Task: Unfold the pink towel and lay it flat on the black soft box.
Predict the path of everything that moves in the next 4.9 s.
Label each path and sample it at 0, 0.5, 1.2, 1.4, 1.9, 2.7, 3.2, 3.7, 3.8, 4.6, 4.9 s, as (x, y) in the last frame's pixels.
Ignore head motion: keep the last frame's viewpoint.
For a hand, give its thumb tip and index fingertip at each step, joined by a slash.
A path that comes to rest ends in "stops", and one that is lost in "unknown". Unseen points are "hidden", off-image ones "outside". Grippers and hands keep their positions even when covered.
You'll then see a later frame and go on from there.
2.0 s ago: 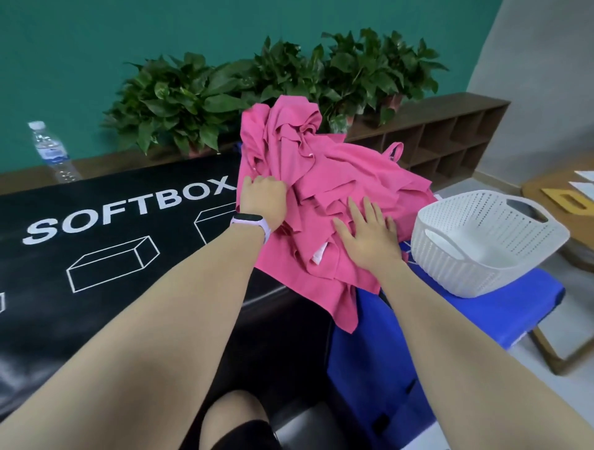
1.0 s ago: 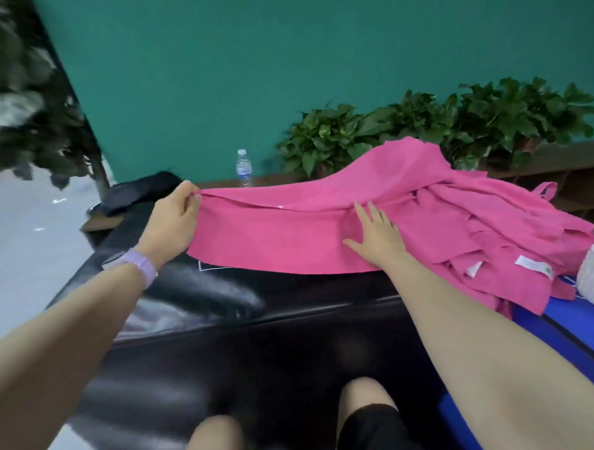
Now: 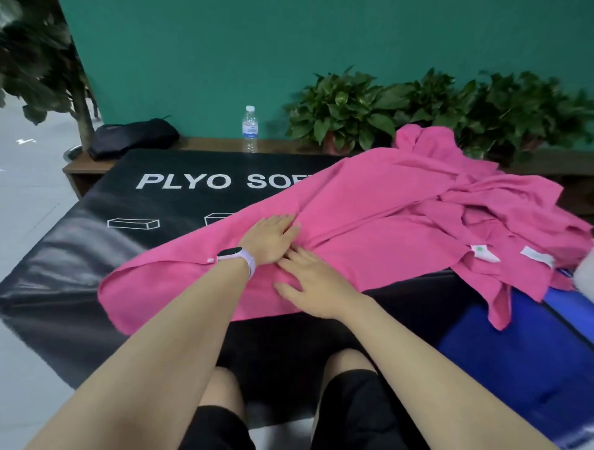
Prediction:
pink towel: (320, 227) (280, 237) (300, 241) (304, 255) (280, 263) (268, 256) (272, 260) (276, 268) (272, 267) (245, 271) (237, 271)
left hand: (297, 227)/(289, 216) (223, 233)/(218, 219) (301, 244)/(294, 225) (308, 269)/(292, 233) (275, 237)/(278, 204) (261, 225)/(246, 228) (272, 217)/(257, 186) (258, 209)/(259, 218) (238, 204)/(243, 201) (211, 207)/(217, 175) (153, 224)/(159, 194)
right hand: (278, 282)/(272, 251) (328, 228)/(335, 209) (337, 251)/(323, 242) (360, 243)/(358, 219) (290, 236)/(298, 256) (365, 190)/(357, 193) (289, 208)/(288, 200) (297, 235)/(313, 214) (298, 245)/(317, 212) (269, 189)/(257, 165) (298, 237)/(293, 221)

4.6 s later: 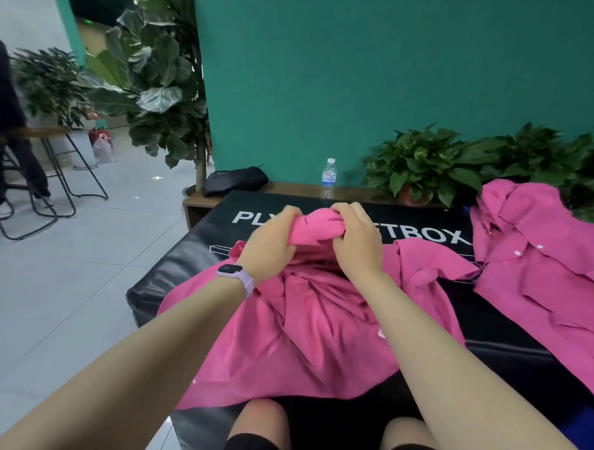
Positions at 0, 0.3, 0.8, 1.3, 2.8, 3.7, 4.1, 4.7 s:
pink towel: (311, 306) (302, 305) (311, 292) (316, 272) (339, 276) (345, 271) (341, 268) (329, 266)
left hand: (290, 244)/(298, 218) (242, 252)/(251, 229) (262, 241)/(246, 242) (254, 199)/(239, 197) (357, 224)/(355, 224) (354, 228)/(343, 227) (357, 222)/(342, 219) (330, 223)/(321, 224)
right hand: (341, 234)/(332, 213) (363, 283)/(360, 266) (405, 210)/(389, 215) (387, 213)/(395, 215) (439, 231)/(415, 228) (386, 227)/(394, 220) (394, 226)/(409, 229) (371, 229)/(376, 226)

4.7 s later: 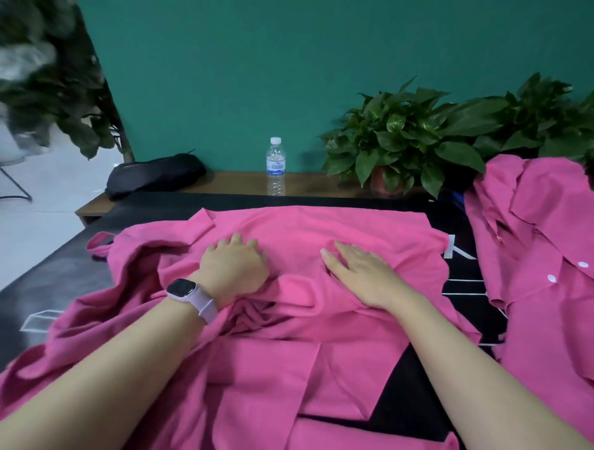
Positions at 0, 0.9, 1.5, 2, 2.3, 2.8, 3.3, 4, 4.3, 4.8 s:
pink towel: (260, 320) (226, 324) (229, 308) (228, 302) (229, 305) (226, 311) (220, 310) (217, 370) (234, 398) (231, 388)
left hand: (258, 247)/(249, 245) (213, 261)/(190, 242) (199, 233)/(184, 219) (176, 216)/(174, 219) (181, 257)/(169, 251) (166, 246)/(171, 232) (146, 236)/(140, 246) (219, 334)/(220, 291) (226, 386)/(226, 328) (220, 344)/(203, 301)
right hand: (323, 256)/(335, 241) (222, 251)/(242, 251) (218, 243)/(243, 257) (214, 262)/(235, 248) (226, 245)/(248, 235) (220, 259)/(242, 248) (237, 240)/(251, 231) (253, 317)/(260, 279) (285, 369)/(323, 320) (301, 333)/(346, 280)

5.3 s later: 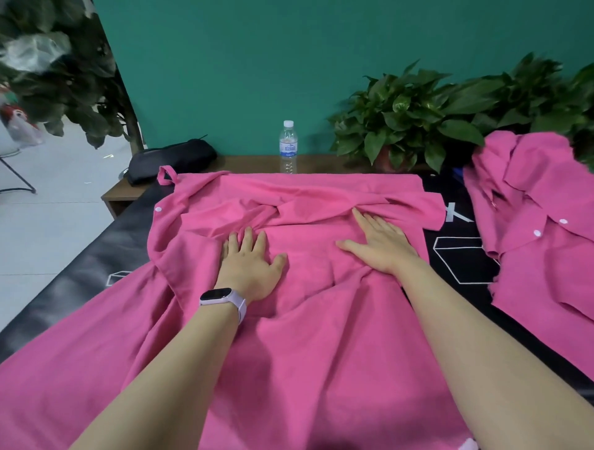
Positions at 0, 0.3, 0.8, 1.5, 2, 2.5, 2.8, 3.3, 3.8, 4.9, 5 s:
pink towel: (288, 297) (293, 279) (297, 264) (254, 321) (252, 361) (293, 353) (292, 355) (287, 344) (277, 293) (275, 275) (279, 286)
left hand: (281, 253)/(261, 230) (286, 236)/(267, 216) (288, 220)/(271, 208) (174, 298)/(164, 279) (158, 346)/(136, 360) (126, 318)/(135, 325) (33, 336)/(27, 334) (217, 324)/(192, 288) (235, 251)/(215, 229) (222, 255)/(218, 249) (218, 277)/(210, 262)
right hand: (340, 241)/(355, 208) (342, 223)/(352, 195) (347, 203)/(359, 196) (300, 302)/(321, 266) (345, 342)/(385, 300) (398, 345)/(446, 311) (441, 353)/(489, 325) (287, 330)/(293, 285) (282, 265)/(297, 239) (267, 258)/(282, 242) (241, 282)/(256, 256)

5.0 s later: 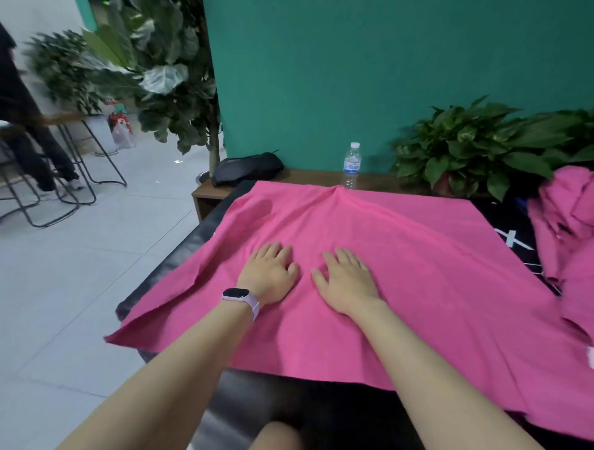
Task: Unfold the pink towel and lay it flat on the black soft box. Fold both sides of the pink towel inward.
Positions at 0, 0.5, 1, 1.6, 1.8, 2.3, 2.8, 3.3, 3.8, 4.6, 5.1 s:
pink towel: (343, 278) (357, 293) (349, 285) (339, 246) (340, 243) (338, 247) (339, 264) (347, 257) (355, 270) (369, 276) (374, 268)
left hand: (295, 263)/(287, 251) (266, 308)/(247, 278) (265, 279)/(219, 260) (279, 239)/(244, 226) (282, 234)/(249, 220) (276, 248)/(239, 233) (319, 274)/(309, 255) (362, 304)/(350, 270) (361, 319)/(346, 277) (486, 317)/(463, 315) (493, 324)/(482, 295)
right hand: (314, 269)/(325, 251) (320, 320)/(328, 288) (325, 302)/(332, 272) (327, 252)/(334, 235) (327, 248)/(333, 231) (327, 264)/(329, 241) (341, 286)/(353, 254) (509, 309)/(516, 291) (540, 340)/(550, 315) (588, 371)/(585, 340) outside

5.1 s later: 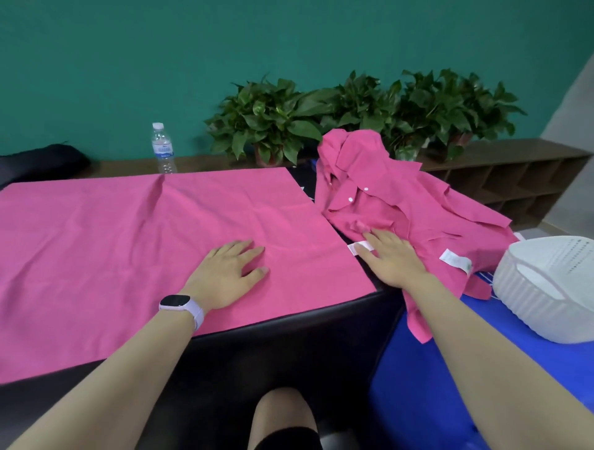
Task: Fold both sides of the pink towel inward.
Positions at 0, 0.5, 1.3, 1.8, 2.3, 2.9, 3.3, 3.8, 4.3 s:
pink towel: (158, 251) (163, 250) (89, 253) (92, 257) (92, 253) (90, 262) (118, 252) (145, 251) (145, 256)
left hand: (265, 267)/(263, 246) (264, 265)/(262, 248) (150, 244)/(151, 233) (118, 239)/(121, 232) outside outside (13, 212)/outside (113, 248)/(105, 232) (114, 257)/(99, 236)
right hand: (360, 246)/(364, 229) (343, 258)/(369, 264) (183, 183)/(195, 178) (153, 250)/(159, 231) outside/(16, 289) outside (93, 248)/(110, 227) (128, 240)/(116, 220) (169, 247)/(168, 231)

